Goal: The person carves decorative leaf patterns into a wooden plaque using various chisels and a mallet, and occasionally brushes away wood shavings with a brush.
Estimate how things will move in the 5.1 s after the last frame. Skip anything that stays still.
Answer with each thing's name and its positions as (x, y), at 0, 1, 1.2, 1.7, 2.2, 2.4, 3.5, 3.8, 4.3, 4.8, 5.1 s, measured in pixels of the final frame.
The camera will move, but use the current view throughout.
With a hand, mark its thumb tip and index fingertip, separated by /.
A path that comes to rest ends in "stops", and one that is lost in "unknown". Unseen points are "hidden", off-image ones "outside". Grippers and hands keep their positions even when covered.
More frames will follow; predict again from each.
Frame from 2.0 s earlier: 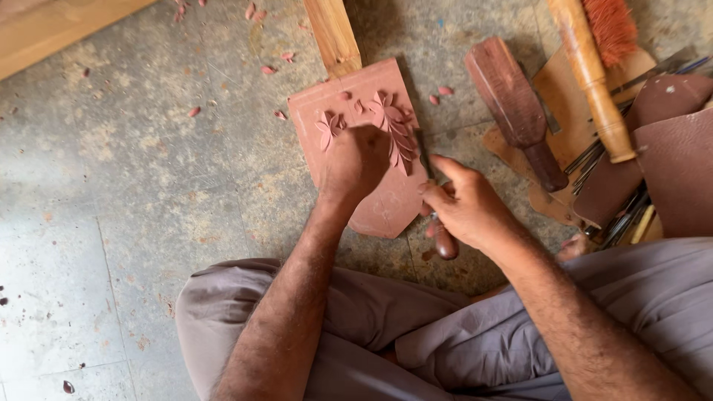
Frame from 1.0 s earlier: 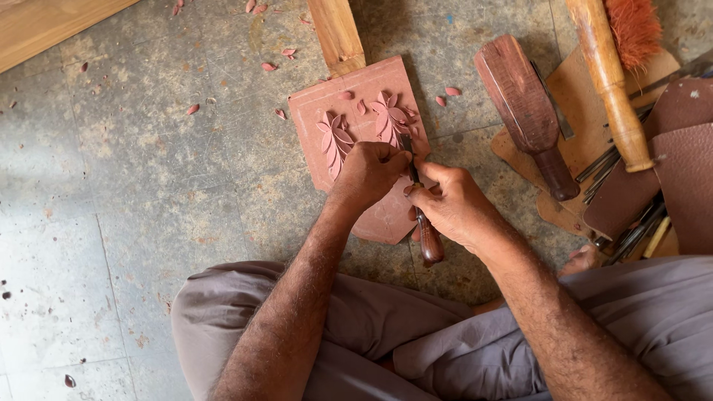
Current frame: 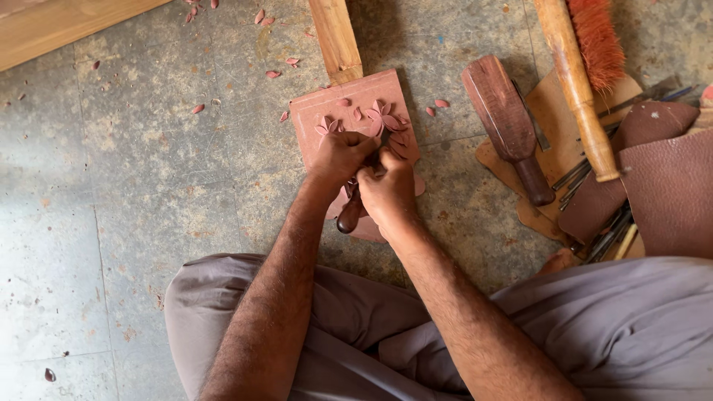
chisel with dark wooden handle: (362, 184) (399, 203) (402, 201) (391, 191) (381, 186) (374, 181) (403, 197) (395, 194) (382, 179) (380, 183) (387, 189)
left hand: (376, 142)/(376, 149) (383, 144)/(380, 143) (395, 161)/(389, 168) (392, 153)/(388, 160) (386, 146)/(382, 157) (382, 141)/(378, 151) (385, 137)/(384, 149) (395, 156)/(390, 166) (389, 141)/(386, 153) (389, 143)/(385, 154) (390, 149)/(388, 161)
right hand: (362, 171)/(360, 163) (392, 198)/(398, 164) (391, 194)/(392, 169) (381, 185)/(380, 169) (376, 174)/(378, 152) (372, 170)/(374, 152) (397, 190)/(411, 161) (386, 181)/(386, 160) (383, 166)/(382, 158) (380, 172)/(386, 143) (387, 179)/(391, 153)

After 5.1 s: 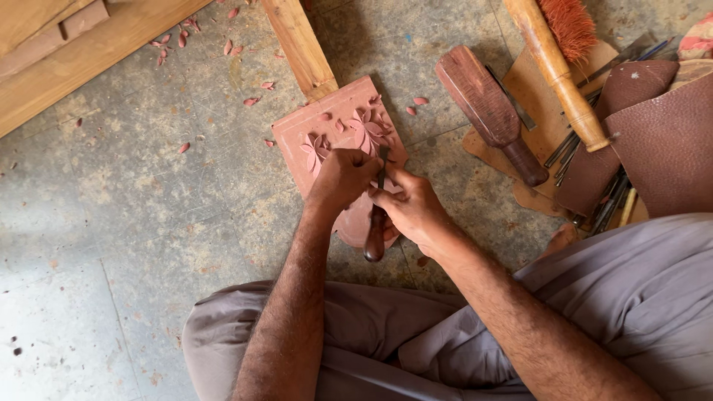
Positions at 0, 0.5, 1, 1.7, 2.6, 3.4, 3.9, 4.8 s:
chisel with dark wooden handle: (378, 203) (380, 203) (397, 197) (387, 206) (382, 201) (363, 191) (384, 203) (422, 179)
left hand: (375, 162)/(375, 173) (375, 160)/(374, 170) (370, 152)/(381, 149) (380, 169)/(379, 181) (376, 161)/(373, 172) (368, 152)/(368, 164) (379, 162)/(378, 173) (361, 175)/(356, 131)
right hand: (375, 194)/(376, 166) (373, 190)/(370, 173) (391, 184)/(392, 154) (385, 200)/(377, 174) (374, 193)/(372, 169) (365, 179)/(361, 165) (372, 191)/(367, 179) (411, 172)/(416, 135)

